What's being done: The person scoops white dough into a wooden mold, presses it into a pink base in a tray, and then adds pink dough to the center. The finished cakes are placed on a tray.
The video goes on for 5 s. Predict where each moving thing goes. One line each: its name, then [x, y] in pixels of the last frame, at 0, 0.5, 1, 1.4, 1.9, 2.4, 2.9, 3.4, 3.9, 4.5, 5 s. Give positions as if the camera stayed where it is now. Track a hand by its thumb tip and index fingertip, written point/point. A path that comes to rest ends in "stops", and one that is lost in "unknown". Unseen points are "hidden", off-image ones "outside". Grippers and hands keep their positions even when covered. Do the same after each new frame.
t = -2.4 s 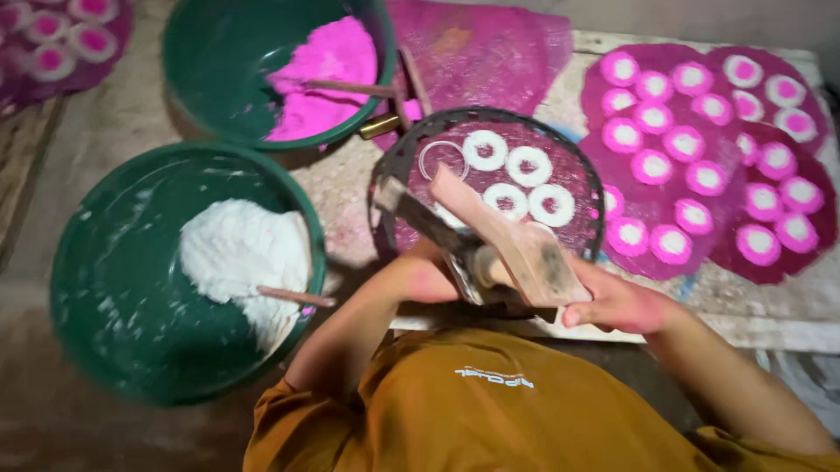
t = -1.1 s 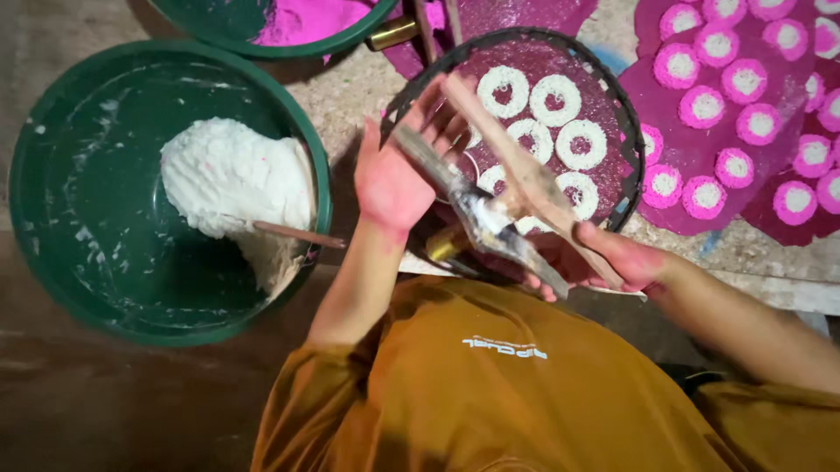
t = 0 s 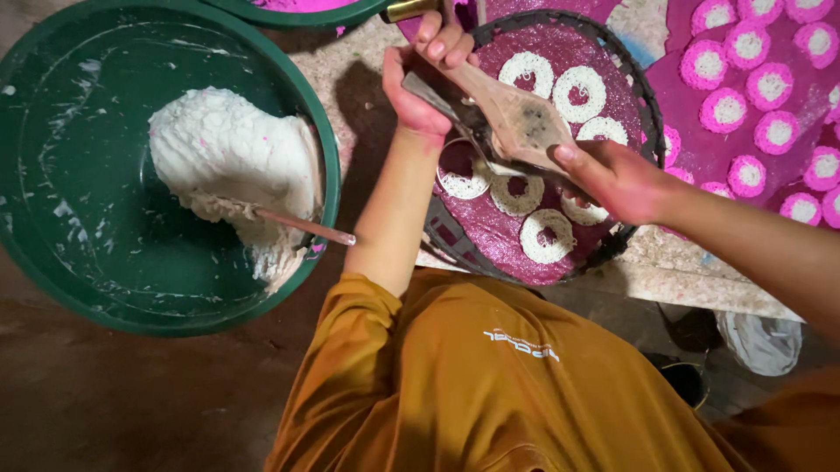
dark wooden dough press with brass nozzle: [505, 131] [491, 143] [652, 170] [689, 191] [725, 203] [713, 169] outside outside stops
pink-stained wooden dough press with brass nozzle: [440, 7] [440, 7] [440, 7] [440, 7] [440, 7] [440, 7] [440, 7] outside outside [535, 217] [561, 201]
thin ring mold: [463, 168] [463, 168] [467, 163] [465, 165] [459, 164] [455, 160] [376, 232] [363, 219] [364, 213] [359, 207] [359, 207]
left hand: [392, 47]/[421, 43] [390, 53]/[410, 53] [473, 201]/[459, 182] [472, 201]/[467, 200] [467, 186]/[468, 182] [493, 200]/[451, 126] [411, 262]/[356, 221] [391, 241]/[338, 203] [393, 237]/[341, 196] [502, 182]/[480, 136] [465, 130]/[507, 67]
right hand: [561, 150]/[567, 183] [550, 158]/[549, 195] [727, 231]/[631, 217] [738, 258]/[661, 244] [771, 281]/[673, 247] [749, 213]/[673, 196] outside outside outside [525, 215]/[574, 182] [633, 193]/[592, 241]

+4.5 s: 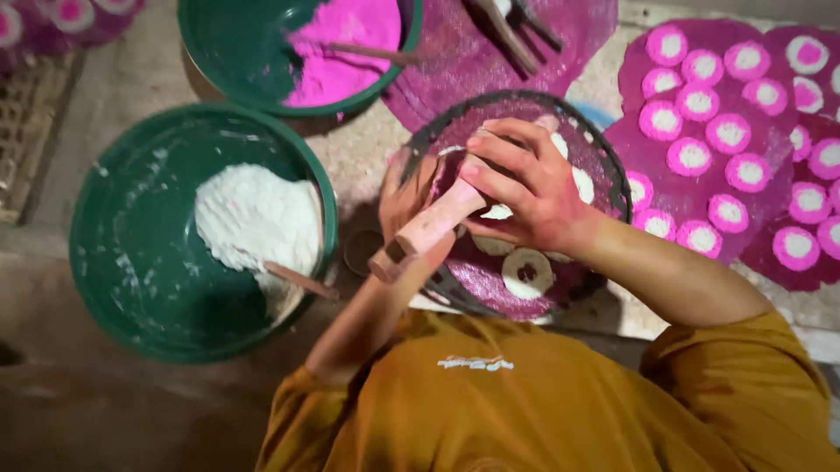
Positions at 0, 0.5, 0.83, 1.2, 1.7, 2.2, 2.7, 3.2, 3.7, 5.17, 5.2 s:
pink-stained wooden dough press with brass nozzle: [459, 203] [501, 209] [474, 182] [459, 180] [477, 131] [465, 134] [521, 193] [518, 195] [547, 163] [534, 105] [537, 104]
left hand: [463, 203]/[442, 169] [409, 150]/[447, 114] [365, 128]/[394, 138] [353, 128]/[381, 142] [386, 62]/[408, 75] [387, 65]/[402, 79] [443, 136]/[452, 149] [445, 125]/[457, 140] [480, 93]/[488, 110] [457, 53]/[500, 67] [460, 57]/[504, 77]
right hand: [467, 215]/[473, 169] [570, 206]/[552, 256] [518, 191]/[537, 231] [501, 195]/[518, 226] [528, 146]/[545, 184] [500, 147]/[513, 173] [561, 210]/[568, 222] [564, 211]/[559, 222] [583, 180]/[584, 185] [574, 117]/[575, 150] [576, 117]/[577, 151]

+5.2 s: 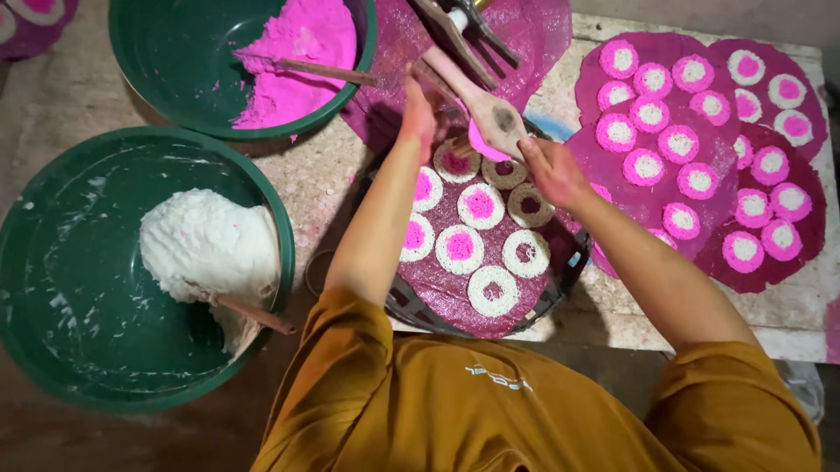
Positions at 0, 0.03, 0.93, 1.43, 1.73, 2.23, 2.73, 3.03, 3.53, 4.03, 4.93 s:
pink-stained wooden dough press with brass nozzle: [486, 125] [489, 123] [476, 407] outside [88, 307] [90, 116] [39, 114] [52, 114] outside outside outside
wooden spatula with pink dough: [322, 71] [322, 71] [322, 71] [322, 71] [322, 71] [247, 20] [328, 27] outside outside [258, 5] outside
left hand: [408, 70]/[452, 84] [411, 74]/[458, 94] [532, 413]/[536, 394] outside/[309, 449] [58, 341]/[127, 303] [106, 144]/[135, 138] [51, 155]/[77, 144] [64, 159]/[85, 158] [11, 77]/[42, 46] outside outside
right hand: [524, 138]/[528, 168] [526, 137]/[529, 169] [564, 408]/[552, 325] [432, 468]/[425, 436] [320, 237]/[346, 220] [221, 19]/outside [313, 38]/[301, 23] outside outside [247, 18]/outside [246, 1]/outside

